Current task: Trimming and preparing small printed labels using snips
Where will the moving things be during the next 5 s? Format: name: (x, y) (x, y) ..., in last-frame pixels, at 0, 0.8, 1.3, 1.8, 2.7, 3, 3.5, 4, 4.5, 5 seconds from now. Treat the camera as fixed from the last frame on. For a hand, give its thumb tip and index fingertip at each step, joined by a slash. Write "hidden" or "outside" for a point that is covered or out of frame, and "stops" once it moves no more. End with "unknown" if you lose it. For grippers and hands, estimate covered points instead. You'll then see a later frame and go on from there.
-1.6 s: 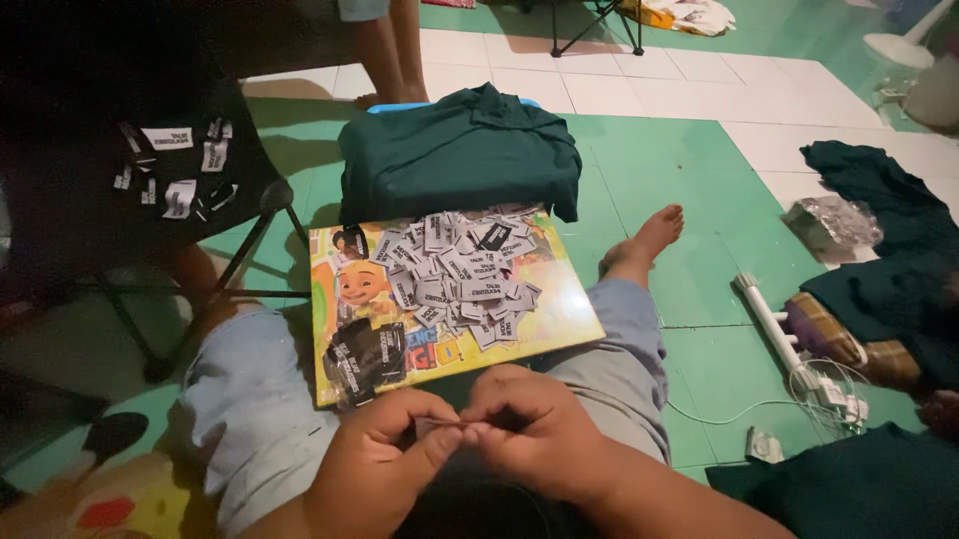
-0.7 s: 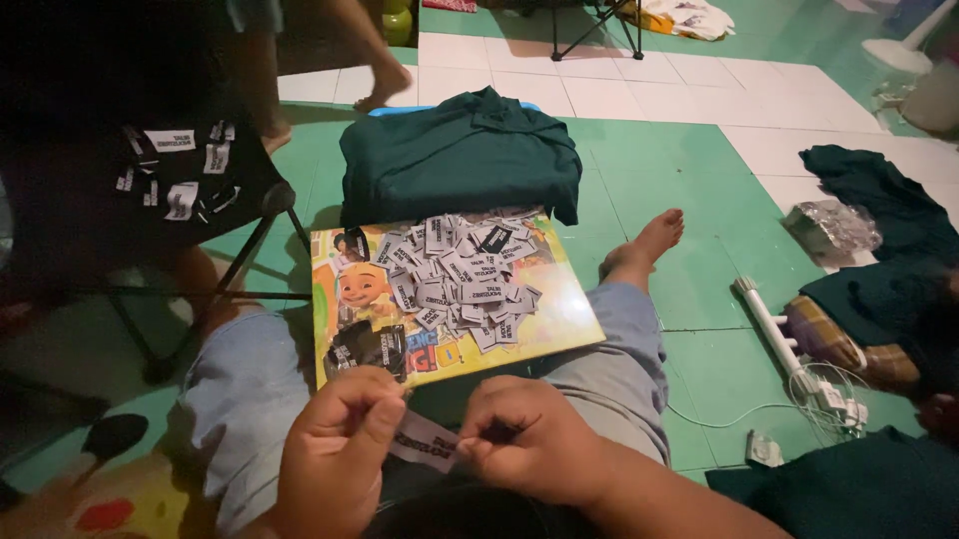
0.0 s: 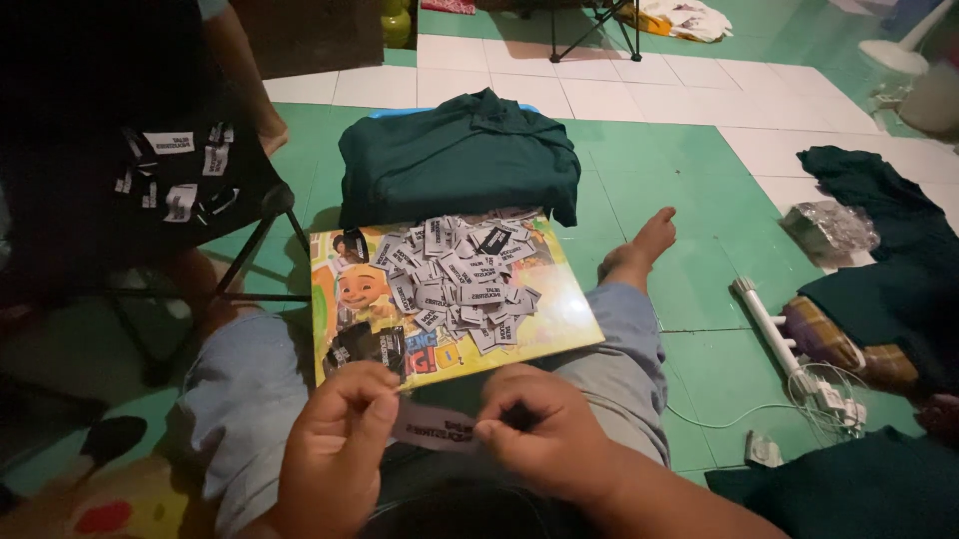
grey printed label: (435, 428) (478, 474) (462, 479) (461, 478) (456, 482) (457, 480) (464, 449) (469, 442) (470, 439) (466, 434)
left hand: (387, 401)/(388, 400) (464, 456)/(444, 461) (460, 450)/(446, 456) (459, 454)/(442, 465) (454, 454)/(432, 466) (451, 458)/(435, 468) (461, 459)/(455, 487) (460, 449)/(444, 488) (457, 450)/(424, 484) (453, 448)/(424, 484)
right hand: (478, 427)/(486, 432) (471, 441)/(478, 443) (469, 440)/(473, 438) (467, 440)/(471, 442) (467, 439)/(469, 439) (469, 437)/(468, 436) (478, 415)/(478, 412) (487, 402)/(486, 397) stops

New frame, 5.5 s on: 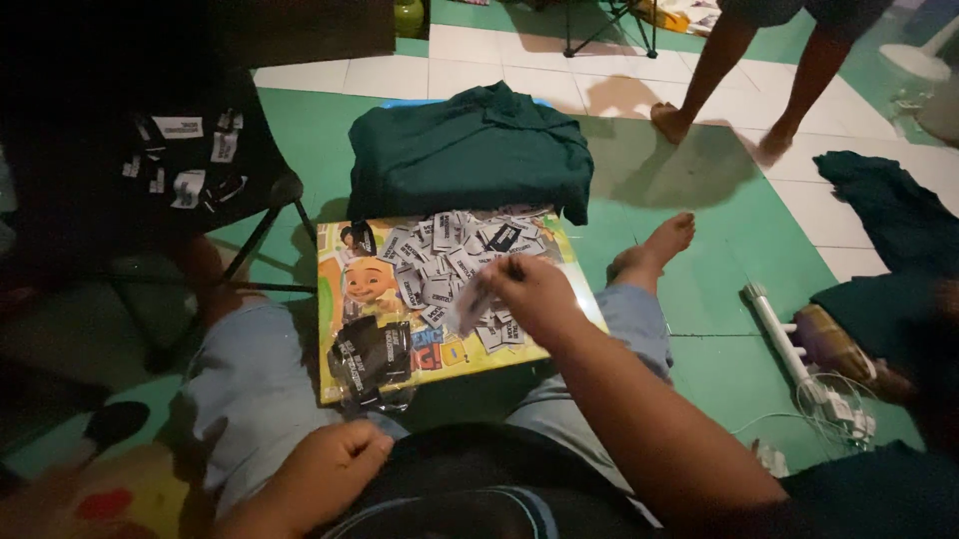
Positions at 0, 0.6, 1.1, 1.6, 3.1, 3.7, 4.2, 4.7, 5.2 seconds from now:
grey printed label: (474, 301) (493, 287) stops
yellow cartoon lap table: (453, 301) (453, 301) (448, 291) (453, 292) (472, 269) (467, 278) (463, 279) (462, 270) (462, 262)
left hand: (389, 442)/(381, 466) (369, 442)/(354, 391) (369, 435)/(352, 384) (369, 433)/(351, 383) (369, 410)/(342, 382) (372, 412)/(346, 381) (366, 418)/(342, 383) (370, 402)/(352, 371) (373, 371)/(379, 350)
right hand: (488, 274)/(487, 279) (523, 284)/(528, 298) (583, 325)/(590, 343) (590, 327)/(593, 340) (573, 349)/(541, 308) (590, 327)/(599, 332) (583, 314)/(594, 323) (584, 320)/(598, 331) (586, 311)/(606, 320)

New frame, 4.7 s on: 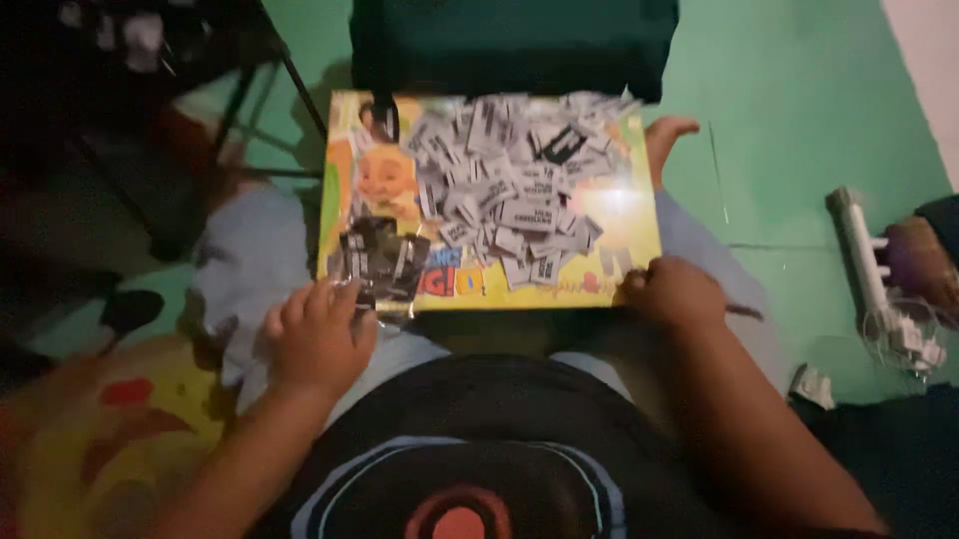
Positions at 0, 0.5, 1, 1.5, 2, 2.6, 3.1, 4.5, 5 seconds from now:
grey printed label: hidden hidden hidden (516, 359) (561, 401) (536, 393) (533, 395) (522, 391) (523, 392)
yellow cartoon lap table: (489, 198) (492, 185) (486, 206) (505, 211) stops
left hand: (370, 325)/(354, 289) (375, 295)/(384, 274) (385, 289)/(386, 281) (473, 326)/(491, 335) (506, 394)/(537, 363) (488, 374)/(531, 371) (485, 379)/(528, 375) (484, 381)/(519, 367) (483, 383)/(518, 370)
right hand: (634, 278)/(649, 292) (639, 270)/(663, 283) (628, 280)/(655, 291) (622, 379)/(572, 333) (577, 402)/(581, 398) (587, 392)/(591, 389) (588, 386)/(593, 388) (577, 383)/(583, 383) (575, 386)/(580, 385)

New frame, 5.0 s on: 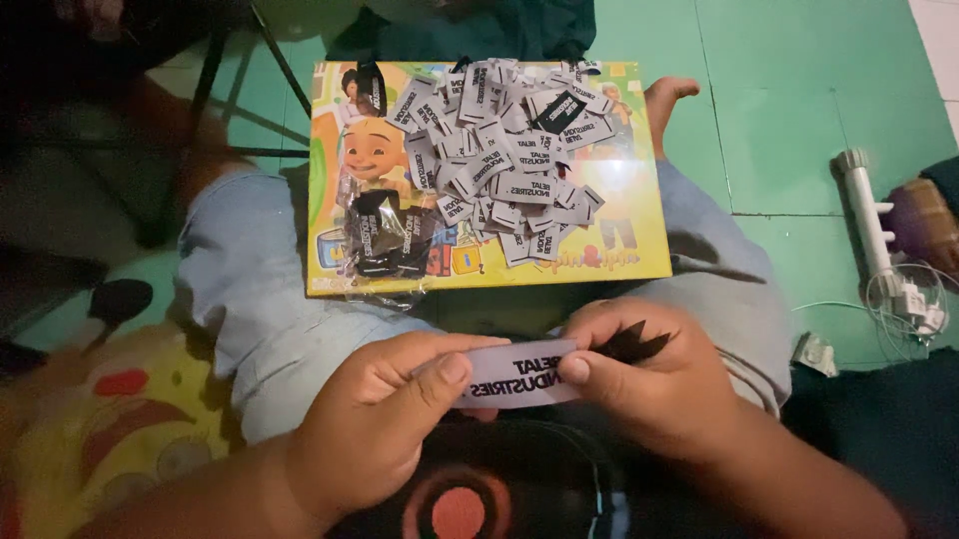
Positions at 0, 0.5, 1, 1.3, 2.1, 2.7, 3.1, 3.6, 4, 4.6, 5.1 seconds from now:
grey printed label: (509, 374) (512, 375) (513, 375) (513, 376) (510, 373) (512, 372) (493, 395) (501, 391) (499, 394) stops
black thread snips: (629, 346) (633, 347) (631, 346) (630, 347) (632, 348) (632, 346) (584, 376) (583, 370) (589, 371) stops
left hand: (464, 367)/(504, 350) (465, 366)/(504, 348) (463, 365)/(503, 348) (463, 364)/(502, 348) (456, 366)/(499, 345) (454, 362)/(495, 340) (520, 417)/(521, 350) (490, 377)/(502, 373) (488, 377)/(489, 384) (489, 384)/(489, 391) (488, 387)/(491, 390)
right hand: (566, 366)/(572, 364) (571, 363)/(578, 363) (570, 362)/(577, 362) (570, 364)/(576, 364) (568, 361)/(574, 364) (569, 358)/(573, 360) (529, 401)/(531, 394) (531, 398)/(535, 389) (533, 395)/(538, 393) stops

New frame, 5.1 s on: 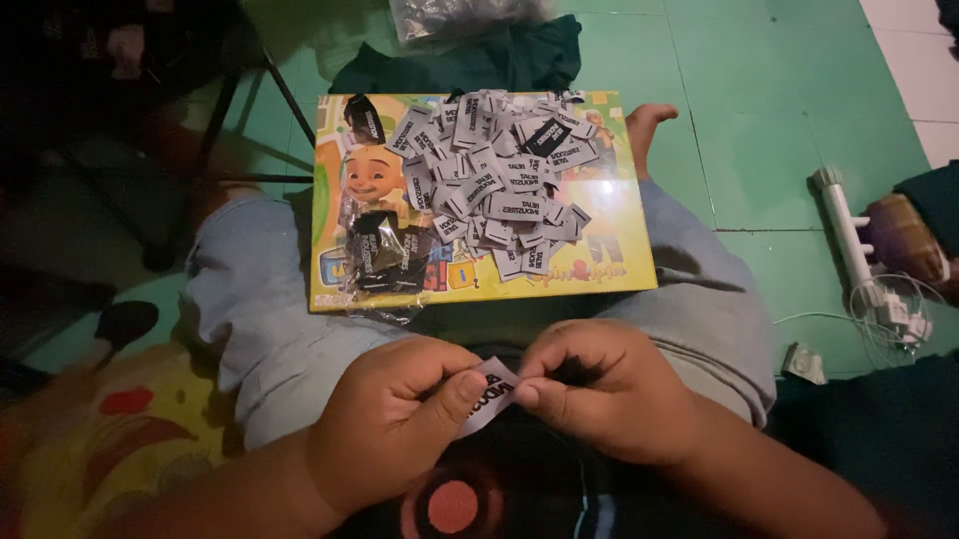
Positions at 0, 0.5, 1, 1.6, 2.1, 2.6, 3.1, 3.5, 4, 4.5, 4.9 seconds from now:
grey printed label: (489, 394) (491, 395) (494, 395) (490, 395) (488, 397) (484, 424) (485, 415) (496, 406) (488, 427) (491, 427) (496, 407)
black thread snips: (574, 370) (576, 370) (579, 368) (575, 371) (568, 376) (561, 384) (568, 373) (562, 376) (556, 381) (558, 379) (566, 373)
left hand: (478, 380)/(482, 386) (480, 381)/(488, 386) (487, 392)/(485, 395) (488, 395)/(492, 385) (490, 397)/(492, 393) (486, 392)/(492, 390) (478, 382)/(492, 379) (489, 391)/(502, 383) (496, 397)/(501, 391) (494, 400)/(498, 397) (486, 393)/(487, 394)
right hand: (521, 393)/(527, 391) (525, 391)/(530, 393) (527, 391)/(534, 389) (523, 396)/(528, 395) (518, 405)/(523, 398) (510, 410)/(513, 404) (521, 401)/(523, 393) (516, 405)/(516, 394) (504, 410)/(512, 404) (508, 408)/(515, 402) (517, 398)/(522, 396)

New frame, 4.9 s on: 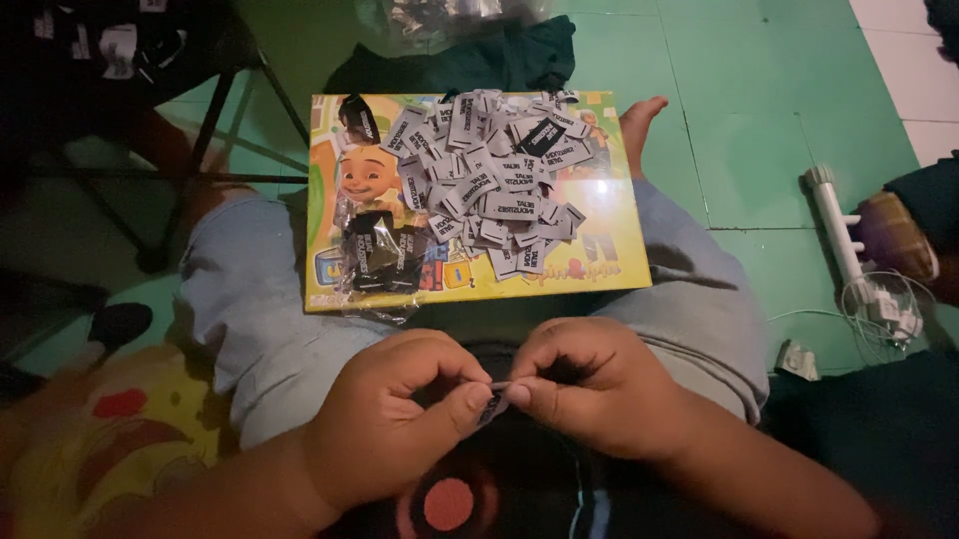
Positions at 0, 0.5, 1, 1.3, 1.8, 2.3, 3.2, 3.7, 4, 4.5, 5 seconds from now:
grey printed label: (493, 404) (493, 404) (493, 396) (471, 393) (478, 392) (483, 381) (461, 412) (464, 383) stops
black thread snips: (562, 370) (562, 370) (568, 369) (577, 360) (560, 353) (565, 342) (509, 346) (519, 335) (499, 348) (498, 356) (504, 360)
left hand: (482, 390)/(484, 392) (483, 391)/(485, 392) (478, 383)/(474, 390) (460, 360)/(463, 364) (480, 372)/(482, 356) (473, 370)/(472, 361) (469, 366)/(473, 371) (459, 349)/(463, 353) (464, 355)/(463, 352) (469, 359)/(466, 360) (468, 361)/(467, 362)
right hand: (513, 395)/(518, 394) (513, 395)/(518, 393) (518, 390)/(525, 393) (523, 376)/(533, 382) (509, 373)/(517, 371) (515, 361)/(522, 362) (519, 368)/(491, 326) (528, 358)/(513, 332) (509, 373)/(488, 348) (497, 380)/(474, 359) (501, 382)/(479, 358)

